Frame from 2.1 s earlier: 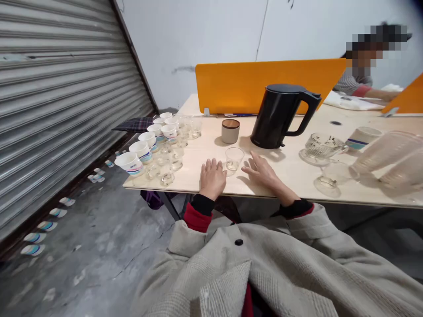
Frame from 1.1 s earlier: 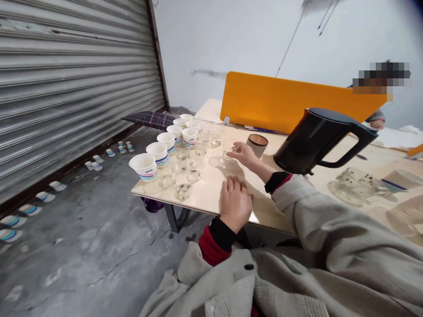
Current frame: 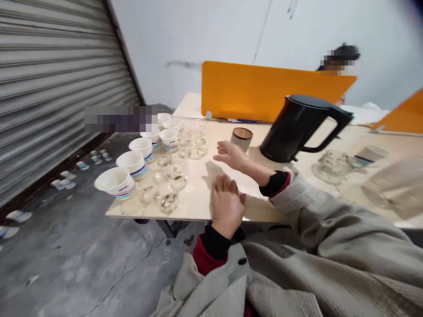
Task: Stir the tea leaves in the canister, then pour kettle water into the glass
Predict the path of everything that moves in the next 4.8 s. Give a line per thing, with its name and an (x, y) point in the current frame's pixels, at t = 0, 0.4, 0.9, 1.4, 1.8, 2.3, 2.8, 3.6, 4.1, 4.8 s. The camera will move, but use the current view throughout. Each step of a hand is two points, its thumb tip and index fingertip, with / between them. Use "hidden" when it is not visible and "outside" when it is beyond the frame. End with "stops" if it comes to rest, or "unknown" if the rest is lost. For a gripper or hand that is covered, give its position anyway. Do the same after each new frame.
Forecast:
clear plastic cup: hidden hidden (360, 197) (326, 178) (253, 164) (246, 167) (249, 168) stops
beige ceramic tea canister: (241, 142) (241, 142) (241, 142) (241, 142) (241, 142) (241, 142) (241, 142) (239, 142) (276, 133) (262, 195)
round wooden lid: (243, 134) (243, 134) (243, 134) (243, 134) (243, 134) (243, 134) (243, 134) (240, 132) (287, 122) (267, 186)
left hand: (242, 194)/(233, 181) (240, 192)/(232, 180) (239, 191)/(230, 180) (240, 193)/(232, 181) (240, 193)/(231, 180) (240, 194)/(233, 181) (239, 194)/(233, 181) (241, 194)/(233, 181) (241, 193)/(234, 180) (271, 215)/(252, 175)
right hand: (213, 158)/(216, 145) (329, 203)/(321, 197) (367, 200)/(354, 195) (340, 184)/(327, 187) (260, 166)/(256, 173) (250, 169)/(248, 174) (254, 174)/(252, 175) (235, 140)/(238, 129) (272, 137)/(288, 109) (259, 202)/(267, 169)

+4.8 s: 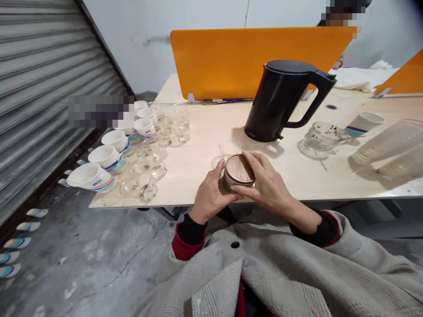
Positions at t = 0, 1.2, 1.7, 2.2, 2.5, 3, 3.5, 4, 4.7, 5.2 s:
beige ceramic tea canister: (237, 177) (233, 175) (234, 176) (237, 177) (238, 180) (240, 185) stops
round wooden lid: (239, 168) (293, 166) stops
long golden spoon: hidden hidden (336, 135) (364, 135) (334, 149) (270, 181) (264, 186) (267, 174) (267, 180) (265, 179)
left hand: (243, 196)/(226, 158) (240, 187)/(226, 160) (241, 188)/(226, 160) (246, 192)/(228, 161) (246, 196)/(228, 163) (248, 201)/(230, 165) stops
right hand: (231, 185)/(239, 151) (302, 160)/(316, 150) (337, 136)/(335, 139) (386, 136)/(385, 134) unknown

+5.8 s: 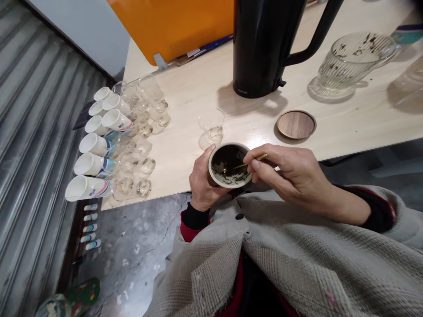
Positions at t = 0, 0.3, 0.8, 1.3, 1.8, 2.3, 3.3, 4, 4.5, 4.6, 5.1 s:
beige ceramic tea canister: (231, 167) (230, 167) (229, 167) (230, 166) (230, 166) (225, 160) (226, 163) (226, 161) stops
long golden spoon: (245, 165) (249, 160) (244, 164) (242, 171) (239, 156) (246, 146) (235, 169) (249, 150) (253, 141) (253, 142) (246, 147)
left hand: (239, 184)/(212, 149) (239, 183)/(210, 149) (239, 183)/(209, 150) (239, 182)/(211, 149) (239, 181)/(212, 150) (239, 176)/(209, 146) (240, 180)/(209, 148) (239, 178)/(208, 146) (238, 178)/(209, 148) (239, 178)/(208, 147) (238, 175)/(208, 147)
right hand: (253, 163)/(244, 167) (258, 155)/(249, 161) (253, 163)/(244, 166) (250, 174)/(237, 179) (240, 152)/(235, 157) (264, 134)/(260, 137) (245, 174)/(233, 178) (264, 138)/(260, 142) (270, 131)/(268, 132) (271, 131)/(267, 133) (256, 129)/(255, 137)

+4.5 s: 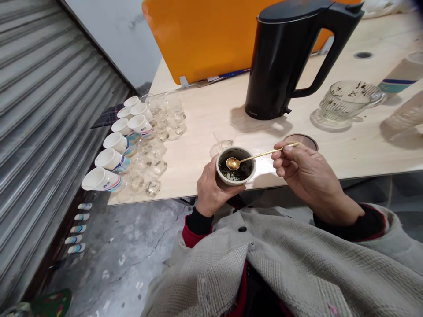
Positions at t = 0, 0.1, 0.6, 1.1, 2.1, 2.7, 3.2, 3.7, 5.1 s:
long golden spoon: (262, 154) (263, 155) (259, 156) (258, 153) (258, 150) (260, 122) (267, 128) (269, 146) (247, 127)
left hand: (246, 187)/(222, 156) (246, 187)/(221, 156) (245, 184)/(221, 155) (245, 185)/(220, 155) (244, 183)/(221, 148) (236, 183)/(212, 145) stops
right hand: (278, 147)/(277, 147) (280, 146)/(276, 148) (269, 142)/(267, 149) (271, 142)/(269, 147) (276, 141)/(272, 145) (273, 121)/(269, 122) (288, 123)/(284, 123) (292, 140)/(285, 142) (256, 130)/(251, 131)

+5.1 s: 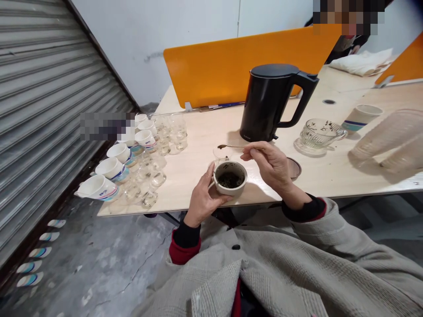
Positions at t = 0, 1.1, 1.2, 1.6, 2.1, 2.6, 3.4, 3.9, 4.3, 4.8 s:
round wooden lid: (291, 168) (291, 168) (291, 168) (291, 168) (291, 168) (291, 168) (289, 170) (292, 169) (265, 176) (231, 186)
long golden spoon: (243, 147) (295, 135) (352, 130) (338, 133) hidden hidden hidden hidden hidden hidden
left hand: (232, 198)/(213, 162) (231, 196)/(213, 162) (230, 195)/(213, 162) (233, 197)/(212, 161) (235, 201)/(214, 165) (243, 206)/(226, 166) (241, 195)/(209, 161) (242, 204)/(207, 167) stops
right hand: (251, 150)/(246, 150) (317, 134)/(311, 135) (369, 133)/(365, 132) (343, 134)/(341, 132) (341, 156)/(352, 140) (330, 171)/(338, 154) (281, 175)/(291, 155) (282, 171)/(289, 153) (256, 184)/(259, 152) (225, 197)/(223, 170)

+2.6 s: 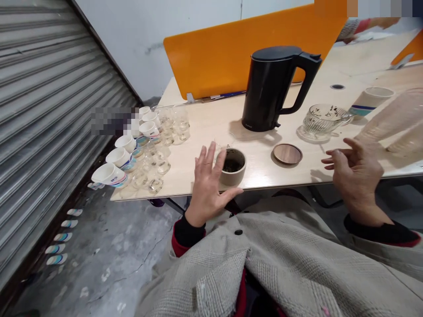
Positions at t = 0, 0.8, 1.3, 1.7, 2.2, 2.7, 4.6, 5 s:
beige ceramic tea canister: (231, 166) (229, 166) (231, 172) (234, 170) (230, 173) (227, 173) (221, 121) (221, 121)
round wooden lid: (287, 154) (289, 154) (291, 154) (261, 155) (230, 168) (228, 168) (220, 111) (220, 111)
left hand: (242, 188)/(225, 150) (241, 179)/(210, 148) (242, 187)/(208, 153) (245, 185)/(212, 152) (243, 186)/(211, 153) (243, 185)/(212, 153) (218, 164)/(207, 147) (227, 165)/(217, 145)
right hand: (331, 155)/(340, 138) (282, 162)/(293, 142) (282, 158)/(291, 140) (255, 167)/(258, 136) (225, 180)/(223, 155) (223, 183)/(217, 156) (230, 123)/(226, 126) (228, 140)/(223, 139)

